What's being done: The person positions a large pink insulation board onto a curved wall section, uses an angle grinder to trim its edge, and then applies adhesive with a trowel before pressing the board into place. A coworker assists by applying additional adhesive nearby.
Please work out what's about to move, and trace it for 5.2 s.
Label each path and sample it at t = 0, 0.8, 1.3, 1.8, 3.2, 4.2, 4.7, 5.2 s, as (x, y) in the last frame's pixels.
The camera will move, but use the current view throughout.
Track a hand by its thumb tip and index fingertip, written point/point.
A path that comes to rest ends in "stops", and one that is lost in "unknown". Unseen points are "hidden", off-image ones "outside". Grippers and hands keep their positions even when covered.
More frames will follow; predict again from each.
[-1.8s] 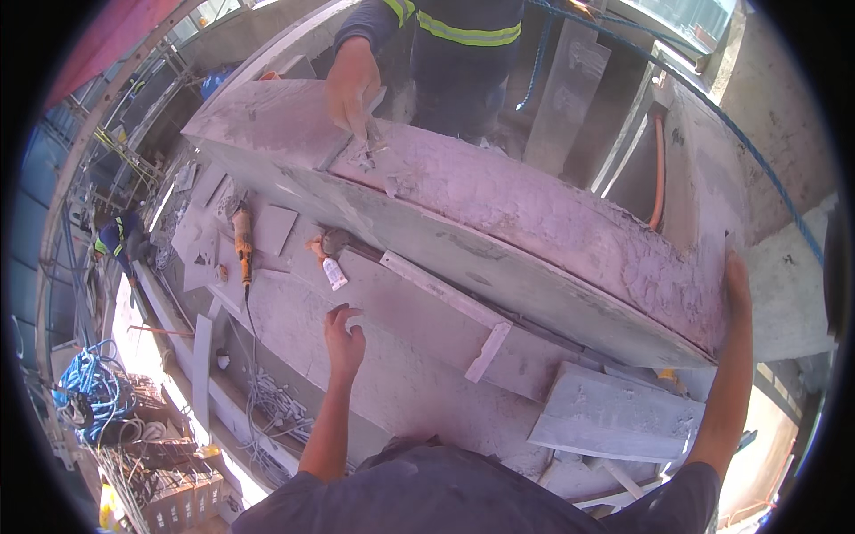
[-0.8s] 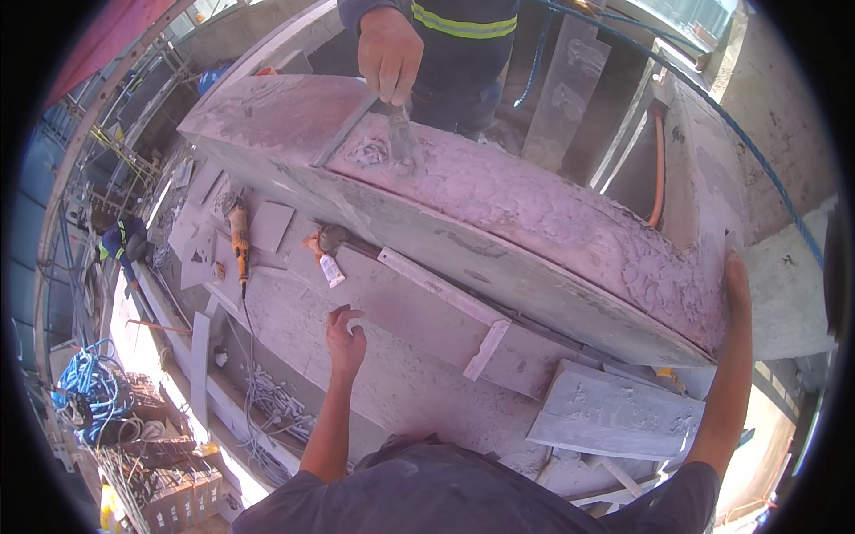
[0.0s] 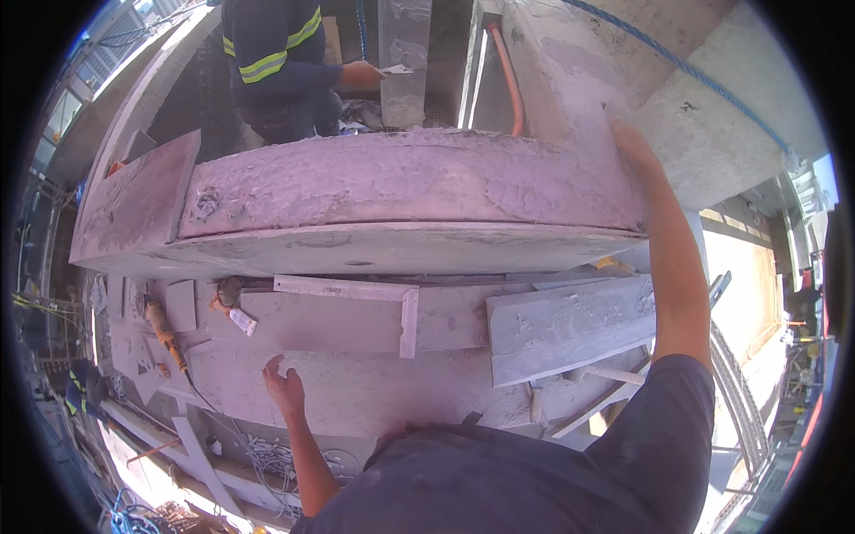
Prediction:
left hand: (288, 373)/(279, 356) (316, 375)/(300, 362) (278, 314)/(269, 285) (434, 218)/(445, 203) (375, 222)/(409, 185) (312, 249)/(341, 214) (325, 408)/(324, 391) (368, 460)/(367, 454)
right hand: (614, 116)/(614, 127) (613, 115)/(614, 127) (622, 120)/(619, 126) (614, 111)/(610, 126) (610, 112)/(612, 126) (612, 112)/(610, 121) (640, 105)/(638, 100) (500, 368)/(488, 360)

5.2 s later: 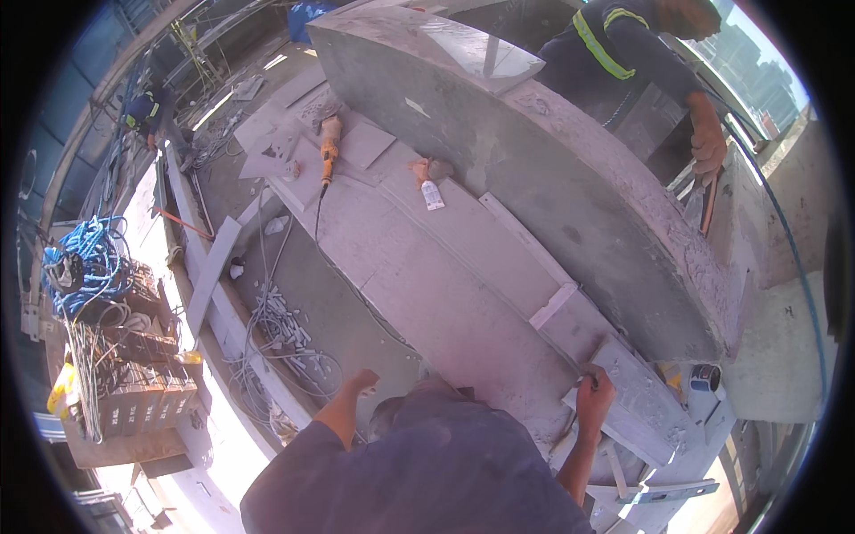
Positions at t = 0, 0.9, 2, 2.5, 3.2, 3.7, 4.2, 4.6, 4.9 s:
metal putty knife with a dark handle: (576, 431) (576, 431) (738, 325) (726, 252) (719, 241) (714, 244) (709, 236) (715, 240) (718, 248)
left hand: (380, 389)/(381, 384) (392, 375)/(390, 371) (385, 286)/(384, 286) (414, 200)/(417, 188) (541, 47)/(572, 54) (538, 61)/(541, 67) (541, 76)/(551, 84) (542, 85)/(555, 98) (549, 80)/(561, 92)
right hand: (591, 377)/(587, 367) (558, 428)/(568, 430) (723, 348)/(728, 343) (725, 271)/(726, 269) (717, 257)/(718, 255) (713, 269)/(714, 266) (710, 262)/(712, 259) (716, 267)/(717, 264) (719, 274)/(720, 270)

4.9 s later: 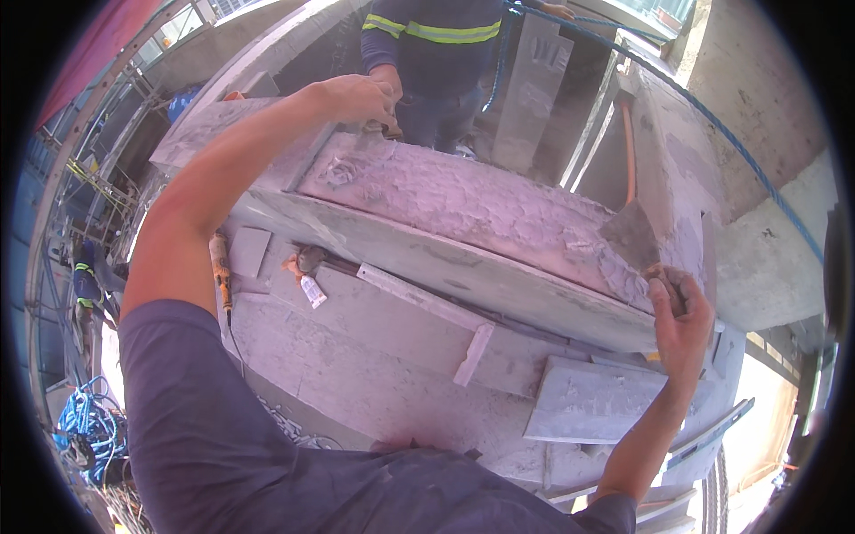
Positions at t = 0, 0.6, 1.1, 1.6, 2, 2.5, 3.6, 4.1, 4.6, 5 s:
metal putty knife with a dark handle: (647, 259) (643, 239) (638, 234) (622, 226) (553, 228) (543, 235) (588, 239) (608, 240) (592, 249) (710, 319)
left hand: (371, 117)/(393, 121) (249, 242)/(256, 225) (301, 390)/(293, 394) (309, 391)/(309, 403) (310, 392)/(313, 405) (309, 391)/(311, 403) (311, 390)/(318, 402) (310, 391)/(318, 401) (310, 385)/(312, 398) (313, 380)/(310, 392)
right hand: (657, 284)/(660, 272) (655, 259)/(658, 249) (649, 255)/(653, 239) (642, 248)/(645, 234) (581, 251)/(573, 228) (567, 270)/(560, 246) (604, 270)/(607, 252) (625, 274)/(628, 257) (617, 282)/(623, 262) (721, 337)/(726, 333)

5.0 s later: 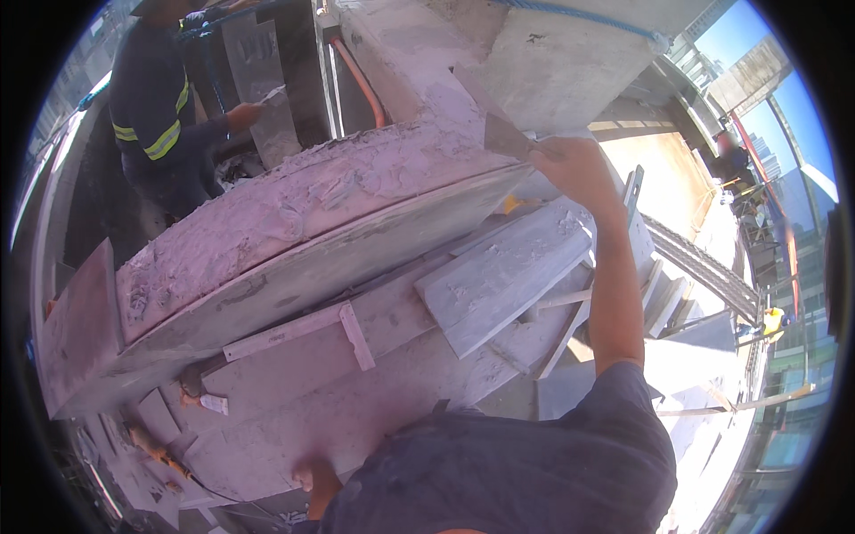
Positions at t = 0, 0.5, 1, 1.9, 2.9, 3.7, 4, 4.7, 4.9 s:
metal putty knife with a dark handle: (521, 144) (524, 145) (547, 149) (555, 157) (539, 137) (407, 130) (384, 136) (300, 162) (288, 169)
left hand: (290, 463)/(299, 474) (295, 474)/(307, 477) (306, 466)/(306, 478) (305, 478)/(307, 487) (302, 468)/(306, 478) (305, 464)/(311, 472) (304, 464)/(311, 470) (304, 473)/(316, 474) (304, 472)/(316, 474)
right hand: (543, 150)/(549, 143) (538, 154)/(546, 151) (568, 158)/(572, 157) (587, 166)/(583, 141) (561, 146)/(564, 138) (433, 133)/(430, 131) (405, 138)/(411, 140) (310, 150)/(325, 151) (293, 159)/(307, 160)

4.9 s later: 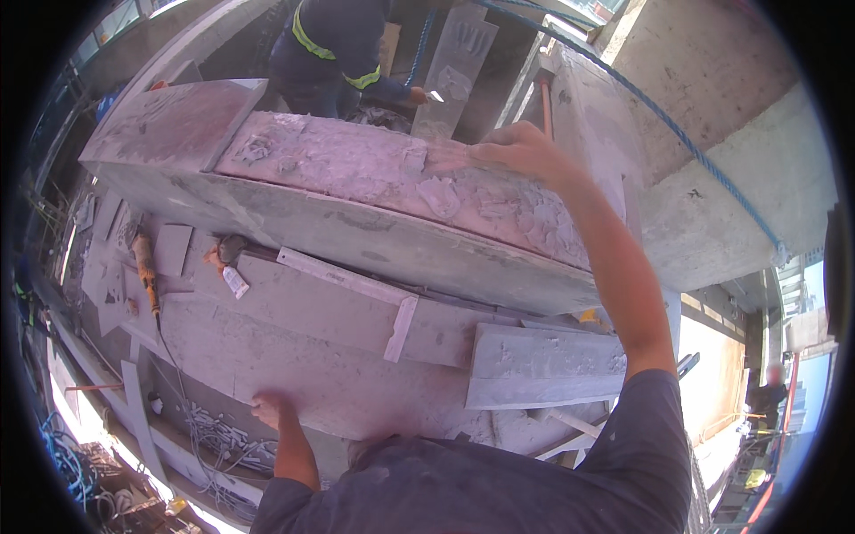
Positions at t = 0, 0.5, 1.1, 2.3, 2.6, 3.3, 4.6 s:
metal putty knife with a dark handle: (461, 156) (528, 137) (628, 246) (622, 256) (626, 270) (668, 239) (673, 239)
left hand: (253, 396)/(261, 405) (256, 394)/(254, 402) (254, 387)/(250, 392) (259, 387)/(253, 395) (257, 390)/(257, 401) stops
right hand: (472, 153)/(479, 161) (589, 164)/(575, 171) (662, 274)/(663, 266) (640, 285)/(645, 277) (648, 305)/(653, 290) (674, 261)/(678, 246) (681, 254)/(673, 247)

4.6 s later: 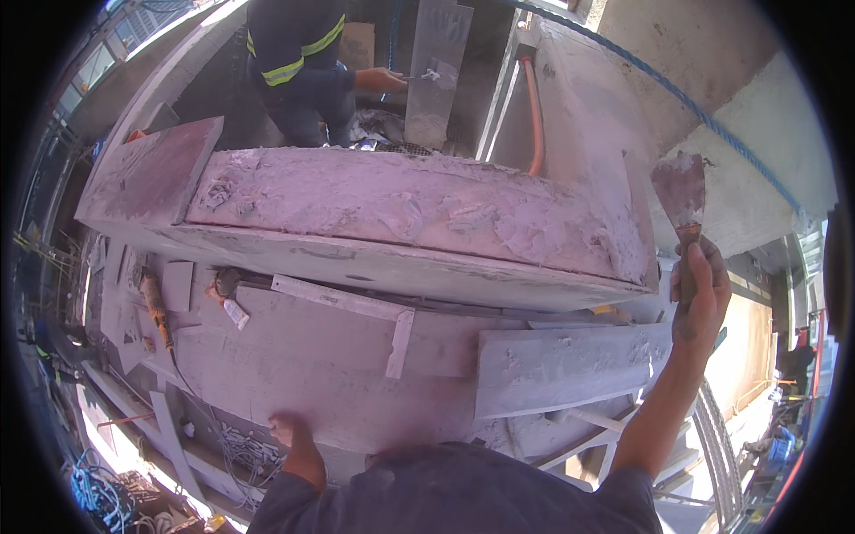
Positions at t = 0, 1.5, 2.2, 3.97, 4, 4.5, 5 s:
metal putty knife with a dark handle: (687, 220) (513, 125) (530, 313) (515, 442) stops
left hand: (282, 416)/(276, 423) (278, 415)/(284, 421) (271, 405)/(271, 411) (417, 480)/(418, 479) (413, 485)/(413, 483) (371, 459)/(375, 459) (331, 449)/(339, 451)
right hand: (696, 245)/(686, 235) (489, 179)/(495, 165) (544, 414)/(536, 394) (634, 422)/(636, 424) (626, 422)/(628, 424) (633, 441)/(633, 441) (623, 441)/(629, 433)

